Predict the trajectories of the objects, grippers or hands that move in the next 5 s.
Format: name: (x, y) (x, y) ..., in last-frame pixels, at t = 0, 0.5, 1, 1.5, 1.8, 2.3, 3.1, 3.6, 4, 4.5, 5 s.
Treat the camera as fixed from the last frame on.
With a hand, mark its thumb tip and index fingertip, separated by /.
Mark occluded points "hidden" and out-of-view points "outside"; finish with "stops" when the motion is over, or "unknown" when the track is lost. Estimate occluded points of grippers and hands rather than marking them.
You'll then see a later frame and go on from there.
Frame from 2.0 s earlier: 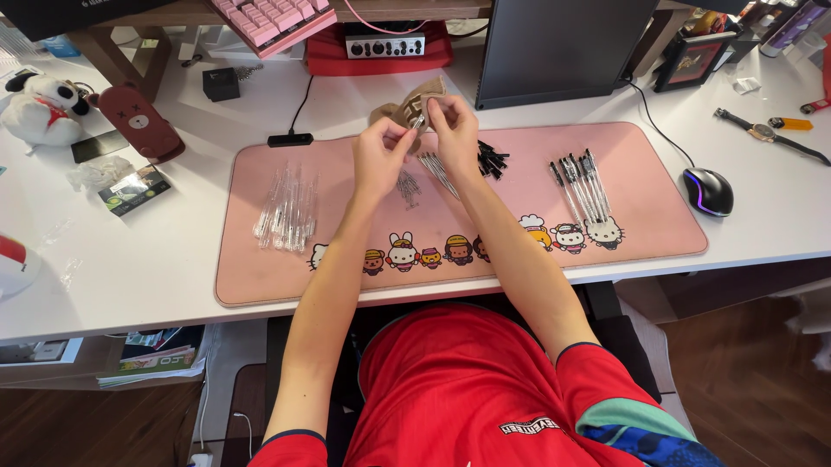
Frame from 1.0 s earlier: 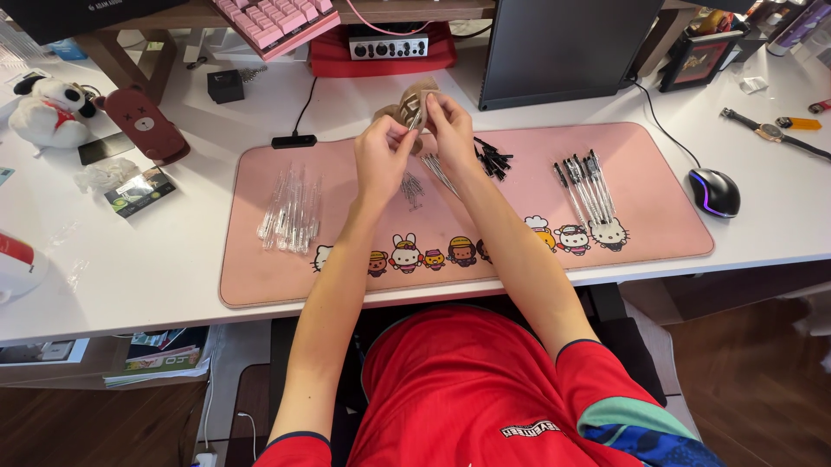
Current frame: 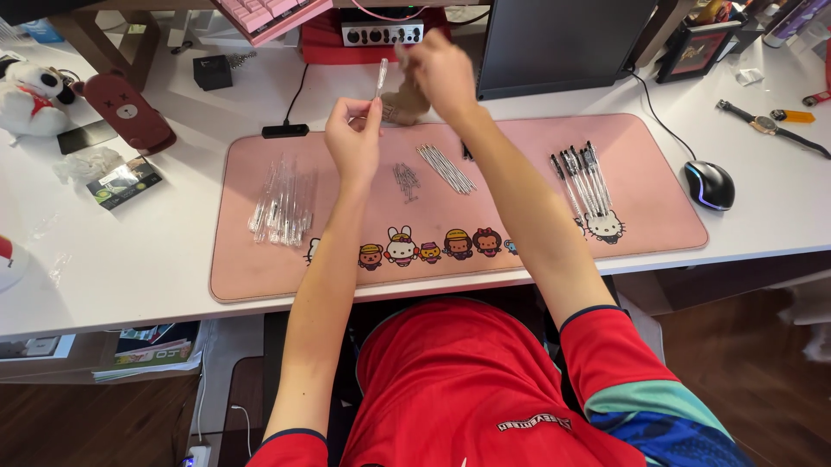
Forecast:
clear pen barrel: (379, 86) (362, 82) (358, 82) (362, 83) (366, 84) (406, 119) (424, 128) (424, 128) (422, 127) (426, 136) (451, 104)
left hand: (377, 100)/(374, 111) (362, 96)/(367, 88) (360, 93)/(367, 88) (363, 96)/(366, 88) (367, 98)/(371, 90) (405, 114)/(409, 104) (419, 130)/(425, 126) (421, 129)/(426, 126) (418, 127)/(422, 124) (416, 115)/(430, 130) (380, 95)/(418, 123)
right hand: (419, 67)/(406, 66) (393, 164)/(395, 161) (408, 197)/(413, 196) (404, 196)/(406, 190) (403, 182)/(402, 181) (445, 102)/(440, 99) (463, 96)/(462, 97) (456, 101)/(453, 101) (449, 103)/(446, 101) (453, 101)/(453, 96) (487, 89)/(488, 84)

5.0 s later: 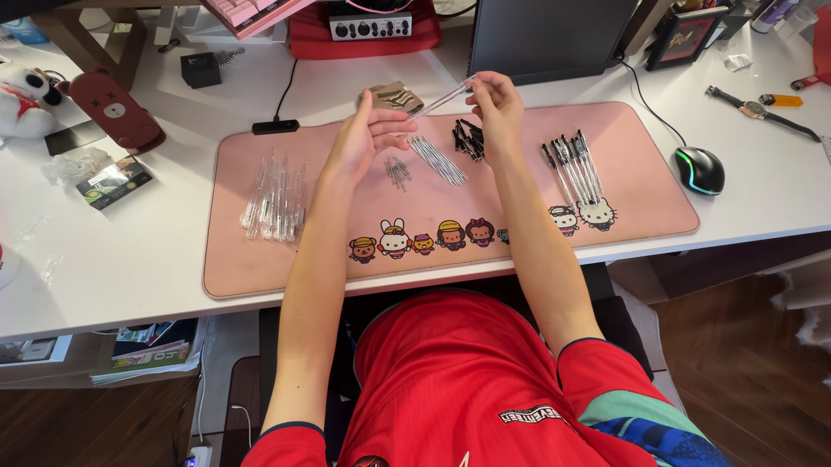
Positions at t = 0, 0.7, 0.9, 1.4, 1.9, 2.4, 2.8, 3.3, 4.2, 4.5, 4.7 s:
clear pen barrel: (440, 100) (408, 138) (396, 149) (359, 184) (359, 186) (359, 186) (359, 186) (359, 186) hidden hidden hidden
thin ink refill: hidden hidden hidden hidden hidden hidden hidden (377, 79) (388, 84) (397, 84) (397, 87)
left hand: (368, 92)/(408, 119) (413, 129)/(419, 124) (410, 129)/(412, 124) (360, 151)/(350, 145) (363, 150)/(347, 145) (367, 149)/(350, 147) (363, 129)/(347, 131) (389, 115)/(386, 122) (392, 122)/(391, 117) (397, 124)/(395, 122) (399, 128)/(397, 127)
right hand: (477, 83)/(477, 79) (422, 115)/(420, 102) (427, 109)/(426, 96) (452, 152)/(450, 153) (451, 151)/(451, 151) (447, 151)/(445, 148) (438, 140)/(447, 139) (382, 87)/(379, 92) (409, 86)/(406, 85) (396, 96)/(393, 90) (391, 97)/(391, 101)

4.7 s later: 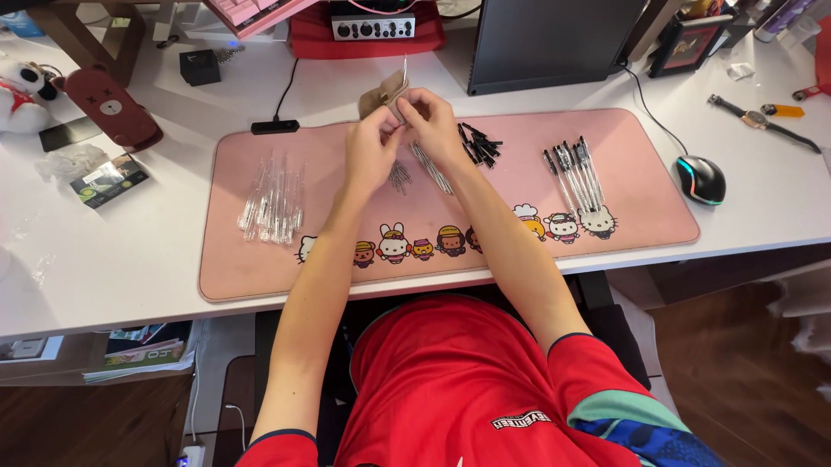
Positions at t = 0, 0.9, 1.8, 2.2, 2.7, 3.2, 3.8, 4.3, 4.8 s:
brown patterned cloth: (387, 96) (390, 96) (405, 93) (402, 94) (399, 97) (406, 98) (402, 97) (415, 103) (413, 103)
thin ink refill: (403, 88) (412, 92) (415, 110) (410, 114) (411, 117) (417, 115) (413, 114) (390, 105) (404, 95)
left hand: (403, 129)/(401, 128) (404, 133)/(398, 128) (409, 126)/(410, 129) (407, 123)/(408, 126) (408, 130)/(409, 132) (410, 133)/(414, 134) (408, 129)/(410, 133) (387, 121)/(385, 105) (387, 101)/(392, 94)
right hand: (397, 98)/(396, 102) (402, 100)/(403, 113) (421, 85)/(418, 97) (414, 90)/(411, 104) (412, 93)/(409, 108) (422, 86)/(420, 102) (417, 91)/(413, 104) (432, 84)/(427, 97) (424, 85)/(420, 99)

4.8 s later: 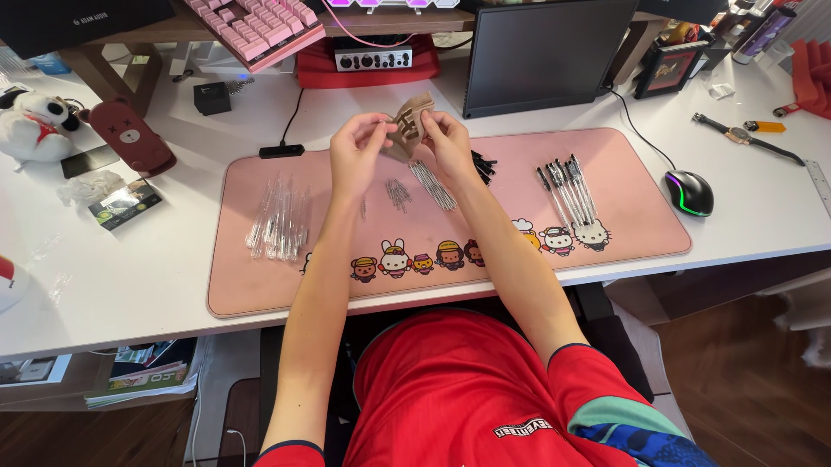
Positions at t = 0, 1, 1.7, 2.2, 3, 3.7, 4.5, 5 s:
brown patterned cloth: (409, 126) (391, 117) stops
thin ink refill: (400, 118) (399, 122) (406, 120) (410, 124) (410, 133) stops
left hand: (384, 125)/(389, 118) (407, 140)/(399, 139) (405, 147)/(401, 143) (406, 150)/(404, 146) (408, 155)/(402, 145) (407, 152)/(410, 151) stops
right hand: (419, 109)/(416, 122) (402, 122)/(396, 129) (404, 120)/(403, 132) (406, 119)/(407, 132) (413, 115)/(410, 126) (418, 114)/(414, 125) (417, 114)/(412, 125) (410, 116)/(407, 127)

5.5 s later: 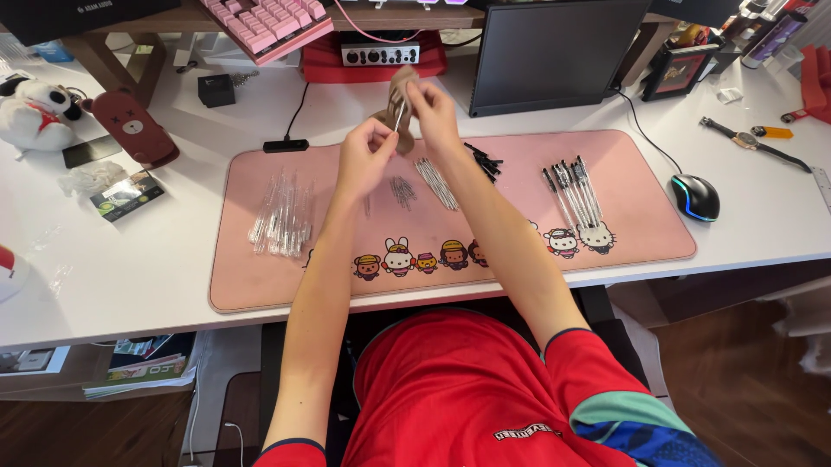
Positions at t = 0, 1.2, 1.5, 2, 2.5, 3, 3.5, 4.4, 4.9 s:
brown patterned cloth: (401, 106) (401, 124) stops
clear pen barrel: (367, 205) (367, 205) (367, 205) (390, 187) (413, 169) (416, 175) (412, 175) (408, 169) (403, 165)
thin ink refill: (399, 115) (423, 133) (449, 128) (448, 129) (460, 121) (459, 121) (457, 120) (420, 145) (404, 157)
left hand: (394, 136)/(392, 143) (417, 152)/(421, 152) (363, 129)/(360, 134) (378, 164)/(367, 165) (418, 145)/(422, 155) (423, 153)/(427, 162) (423, 156)/(423, 164) (417, 143)/(414, 154) (415, 143)/(415, 147)
right hand: (408, 85)/(410, 103) (429, 118)/(419, 121) (462, 108)/(456, 104) (462, 111)/(464, 101) (478, 105)/(483, 99) (478, 104)/(483, 97) (473, 105)/(478, 98) (434, 120)/(432, 121) (425, 126)/(419, 124)

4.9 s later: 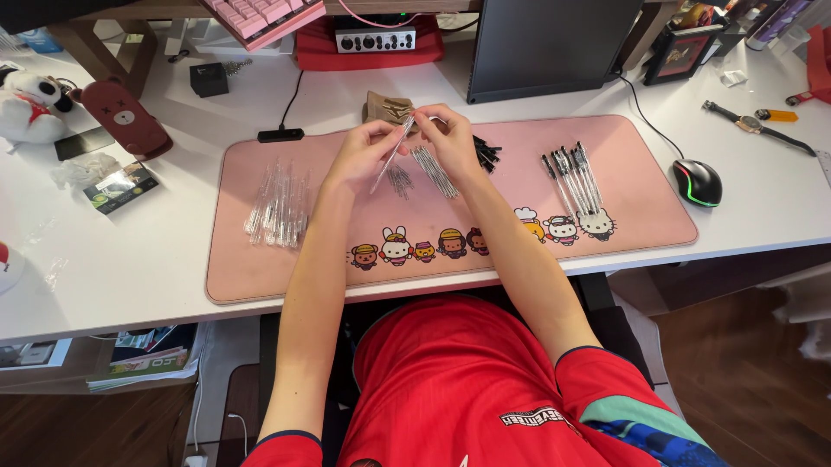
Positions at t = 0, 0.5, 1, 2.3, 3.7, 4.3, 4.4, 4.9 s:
clear pen barrel: (392, 154) (390, 153) (397, 155) (375, 158) (368, 191) stops
thin ink refill: (396, 147) (391, 151) (397, 155) (375, 158) (368, 191) stops
left hand: (407, 132)/(407, 136) (404, 127)/(404, 134) (409, 129)/(408, 137) (374, 133)/(367, 122) (369, 157)/(359, 146) stops
right hand: (416, 115)/(410, 112) (411, 121)/(407, 111) (406, 125)/(405, 115) (414, 119)/(409, 108) (421, 113)/(415, 108) (494, 136)/(494, 131) (499, 146)/(498, 141) (502, 149)/(503, 142)

